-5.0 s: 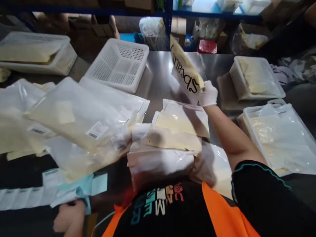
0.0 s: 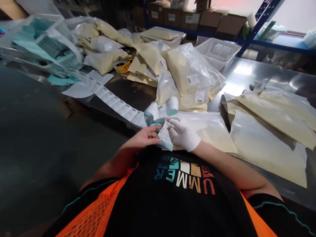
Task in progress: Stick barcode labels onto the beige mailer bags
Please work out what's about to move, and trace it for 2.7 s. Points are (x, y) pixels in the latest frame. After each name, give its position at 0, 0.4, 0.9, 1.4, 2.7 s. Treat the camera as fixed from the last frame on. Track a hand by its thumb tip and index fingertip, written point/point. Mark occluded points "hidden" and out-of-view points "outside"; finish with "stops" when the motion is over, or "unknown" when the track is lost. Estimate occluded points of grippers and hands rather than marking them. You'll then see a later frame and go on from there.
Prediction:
strip of barcode labels on blue backing: (154, 118) (160, 119) (166, 119) (159, 118) (159, 118)
white barcode label: (165, 134) (166, 134) (172, 130) (237, 125) (214, 131)
right hand: (169, 128)/(164, 123) (172, 129)/(171, 127) (169, 135)/(170, 137) (241, 120)/(246, 126) (216, 128)/(218, 129)

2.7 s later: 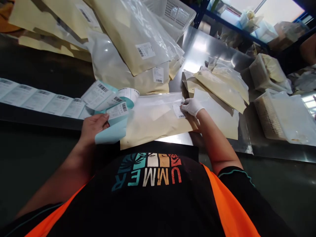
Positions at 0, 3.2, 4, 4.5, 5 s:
strip of barcode labels on blue backing: (109, 107) (85, 99) (116, 117) (123, 112) (111, 107)
beige mailer bag: (220, 89) (165, 114) (172, 120) stops
white barcode label: (180, 110) (181, 79) stops
white barcode label: hidden (90, 102) (124, 135) (126, 120) (206, 106)
left hand: (111, 113)/(108, 119) (81, 105)/(72, 107) unknown
right hand: (181, 107)/(182, 108) (174, 127)/(174, 128) (127, 127)/(132, 127) (133, 131)/(129, 136) (208, 100)/(211, 104)

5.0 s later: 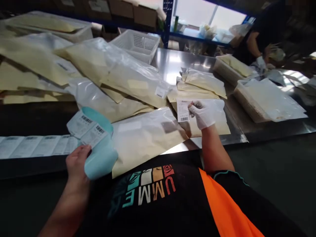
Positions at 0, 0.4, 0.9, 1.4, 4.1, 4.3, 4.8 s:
strip of barcode labels on blue backing: (96, 137) (87, 136) (89, 135) (90, 135) (96, 137) (105, 135) (106, 142)
beige mailer bag: (207, 120) (207, 120) (207, 120) (207, 120) (210, 119) (186, 121) (159, 130)
white barcode label: (184, 111) (166, 127) (168, 127) (169, 127) (169, 127) hidden hidden
white barcode label: hidden (92, 138) (93, 137) (94, 137) (98, 139) (110, 136) (126, 149)
right hand: (184, 105)/(188, 108) (169, 120)/(173, 121) (169, 121)/(172, 122) (167, 125)/(170, 116) (193, 129)/(193, 128) (171, 132)/(172, 126) (125, 139)/(128, 141)

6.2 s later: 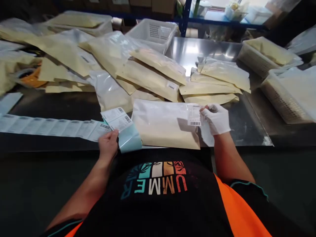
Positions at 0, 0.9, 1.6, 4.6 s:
beige mailer bag: (226, 72) (226, 72) (226, 72) (238, 68)
white barcode label: (194, 115) (186, 127) hidden (174, 79)
left hand: (118, 130)/(116, 139) (117, 135)/(114, 146) (119, 136)/(115, 147) (117, 133)/(114, 131)
right hand: (201, 107)/(205, 110) (190, 120)/(192, 123) (178, 129)/(184, 117) (268, 77)/(266, 78)

